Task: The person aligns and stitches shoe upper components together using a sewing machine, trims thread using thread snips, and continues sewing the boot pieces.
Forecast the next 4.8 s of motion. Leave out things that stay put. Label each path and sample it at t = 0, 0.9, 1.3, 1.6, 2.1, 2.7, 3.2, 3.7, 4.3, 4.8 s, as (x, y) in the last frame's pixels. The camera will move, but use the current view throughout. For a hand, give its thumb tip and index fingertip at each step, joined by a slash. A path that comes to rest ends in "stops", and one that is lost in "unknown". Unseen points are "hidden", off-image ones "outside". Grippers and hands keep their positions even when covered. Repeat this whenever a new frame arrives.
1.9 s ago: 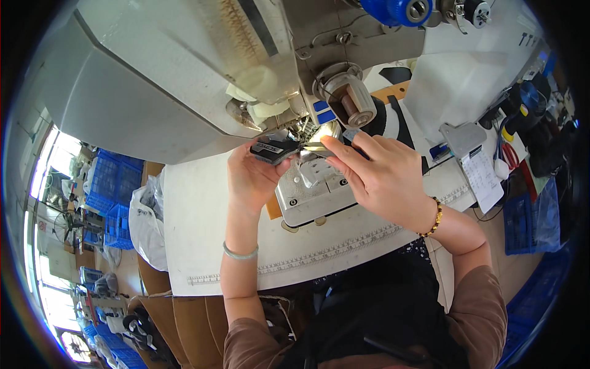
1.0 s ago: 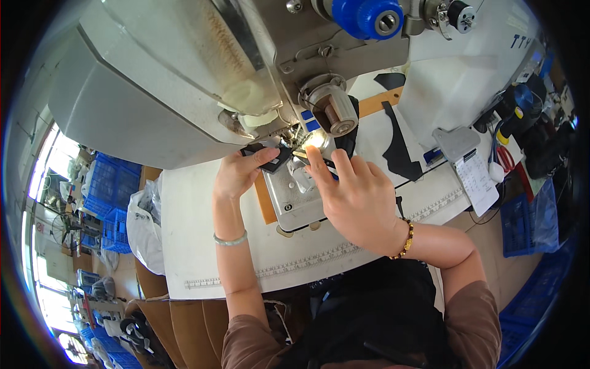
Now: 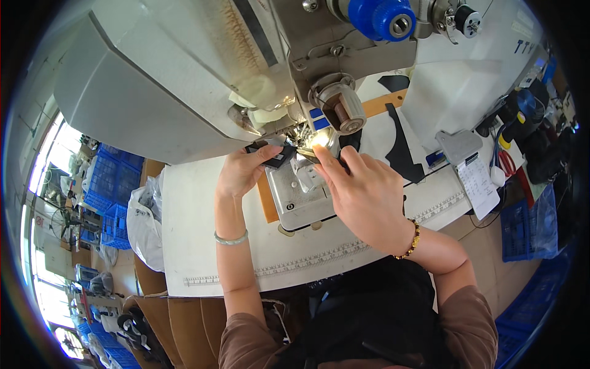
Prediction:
brown and black leather boot upper: (274, 153) (274, 153) (271, 155) (245, 169) (242, 170) (248, 168) (245, 201) (241, 200) (234, 191) (233, 187)
blue thread snips: (330, 161) (327, 162) (328, 160) (330, 153) (328, 153) (333, 157) (339, 146) (354, 154) (326, 192) (332, 193)
left hand: (272, 150)/(275, 133) (270, 147)/(273, 133) (261, 143)/(270, 139) (274, 152)/(276, 152) (274, 154)/(277, 155) (265, 157)/(275, 161) (287, 170)/(308, 166) (303, 170)/(303, 166) (283, 176)/(286, 163) (286, 172)/(293, 163)
right hand: (325, 173)/(322, 151) (329, 175)/(324, 149) (327, 173)/(322, 147) (327, 166)/(323, 147) (329, 165)/(324, 147) (330, 167)/(324, 146) (338, 157)/(334, 143) (353, 170)/(350, 148) (324, 176)/(304, 168) (329, 177)/(312, 167)

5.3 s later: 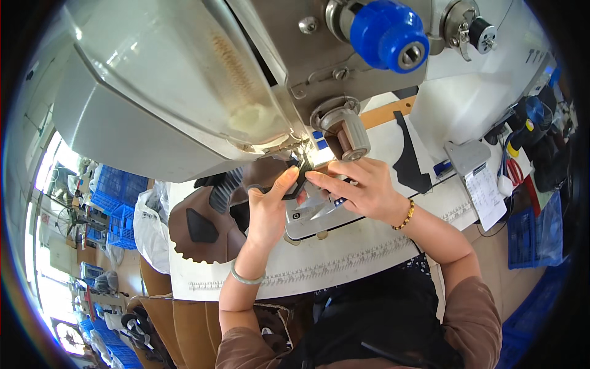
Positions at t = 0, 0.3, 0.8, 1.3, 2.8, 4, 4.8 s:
brown and black leather boot upper: (234, 196) (233, 194) (227, 194) (255, 230) (259, 238) (262, 237) (301, 255)
blue thread snips: (336, 203) (332, 197) (328, 214) (324, 195) (323, 204) (419, 211) (419, 211)
left hand: (291, 169)/(298, 169) (288, 166)/(296, 164) (274, 161)/(286, 174) (318, 312)/(319, 326) (285, 180)/(275, 141) unknown
right hand: (335, 189)/(314, 175) (330, 187)/(310, 170) (318, 211)/(326, 205) (297, 191)/(313, 213) (327, 192)/(302, 175) (275, 250)/(286, 231) (314, 235)/(332, 221)

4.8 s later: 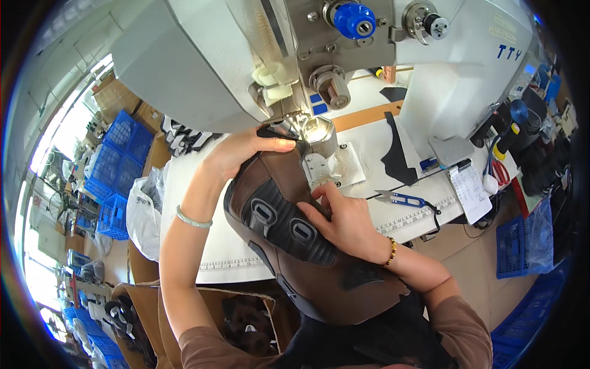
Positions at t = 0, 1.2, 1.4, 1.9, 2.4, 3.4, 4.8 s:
brown and black leather boot upper: (290, 226) (294, 217) (308, 217) (345, 201) (347, 196) (311, 208) (301, 192)
left hand: (295, 143)/(292, 126) (276, 144)/(282, 138) (282, 147)/(286, 138) (294, 150)/(292, 142) (290, 143)/(288, 138) (285, 219)/(246, 172) (267, 190)/(245, 168)
right hand: (303, 207)/(321, 197) (297, 198)/(314, 181) (315, 191)/(330, 175) (348, 176)/(358, 171) (347, 171)/(357, 163) (315, 183)/(328, 181) (313, 156)/(322, 155)

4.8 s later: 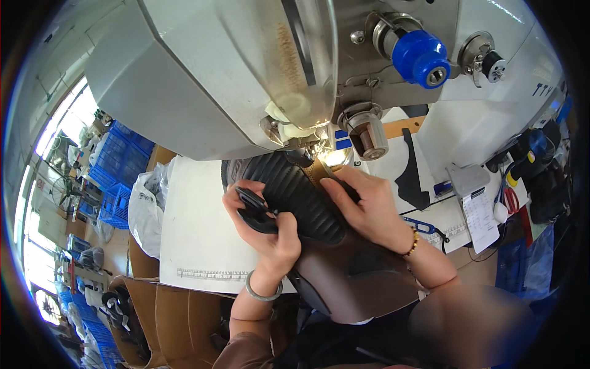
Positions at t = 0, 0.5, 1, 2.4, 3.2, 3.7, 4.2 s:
brown and black leather boot upper: (313, 221) (308, 223) (301, 216) (275, 196) (257, 190) (249, 179) (257, 174)
left hand: (276, 216)/(254, 193) (259, 204)/(243, 177) (251, 189)/(240, 165) (297, 296)/(290, 267) (302, 203)/(322, 174) (293, 182)/(310, 170) (290, 190)/(290, 165)
right hand: (329, 182)/(338, 181) (328, 195)/(338, 194) (329, 197)/(339, 200) (326, 191)/(332, 198) (343, 131)/(337, 131) (347, 127)/(343, 138) (352, 135)/(350, 141)

